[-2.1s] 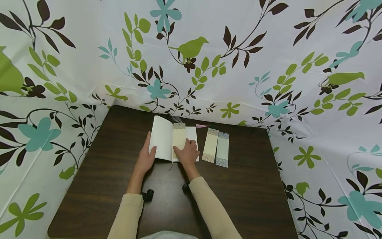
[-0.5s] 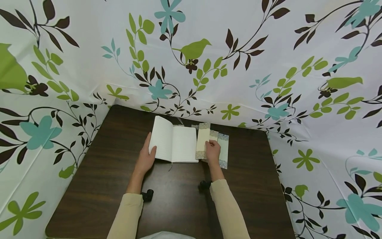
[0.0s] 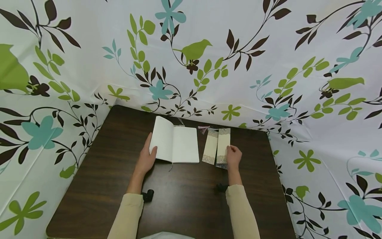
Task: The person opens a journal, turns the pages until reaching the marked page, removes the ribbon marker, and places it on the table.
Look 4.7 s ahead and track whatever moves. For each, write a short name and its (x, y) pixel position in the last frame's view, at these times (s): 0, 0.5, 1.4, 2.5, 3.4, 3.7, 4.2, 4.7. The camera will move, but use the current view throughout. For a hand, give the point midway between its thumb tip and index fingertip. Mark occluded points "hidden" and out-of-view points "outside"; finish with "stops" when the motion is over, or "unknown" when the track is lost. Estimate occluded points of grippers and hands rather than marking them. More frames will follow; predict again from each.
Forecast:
cream bookmark with patterned ends: (223, 145) (237, 152) (236, 154) stops
right hand: (229, 147) (243, 154) (241, 153) (180, 159) (186, 162) (188, 155) (184, 147) (166, 157)

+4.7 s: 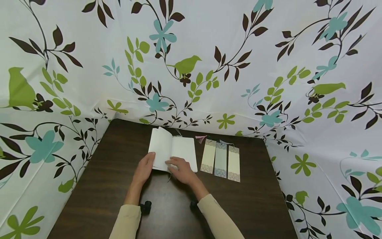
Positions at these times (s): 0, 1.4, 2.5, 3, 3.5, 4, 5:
right hand: (164, 165) (178, 168) (180, 170) (182, 171) (186, 167) (188, 153) (165, 167)

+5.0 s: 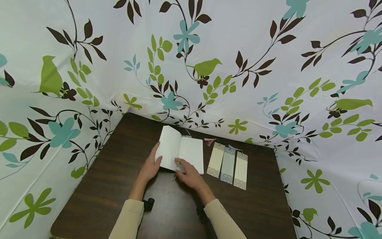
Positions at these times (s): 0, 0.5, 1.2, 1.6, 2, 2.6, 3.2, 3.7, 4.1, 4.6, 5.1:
right hand: (173, 166) (184, 165) (187, 168) (188, 167) (192, 164) (190, 153) (171, 161) (173, 163) (183, 167) (186, 168) (186, 168)

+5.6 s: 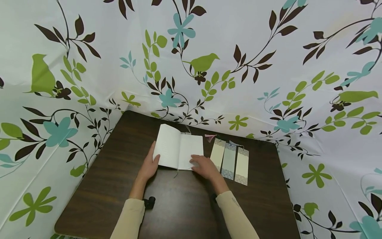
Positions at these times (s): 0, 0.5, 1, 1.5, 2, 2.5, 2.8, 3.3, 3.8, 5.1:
journal with blank white pages: (180, 149) (179, 149) (179, 150) (179, 149) (178, 150) (178, 150) (178, 151) (179, 151) (180, 149) (190, 149)
cream bookmark with patterned ends: hidden hidden (184, 152) (184, 152) (184, 152) (182, 152) (182, 151) (195, 149) (237, 155) (255, 166)
left hand: (153, 149) (157, 150) (159, 153) (158, 158) (154, 160) (157, 161) (157, 161) (158, 161) (162, 156) (179, 152)
right hand: (189, 167) (194, 156) (186, 152) (170, 162) (185, 157) (185, 155) (188, 154) (202, 152) (246, 162) (254, 163)

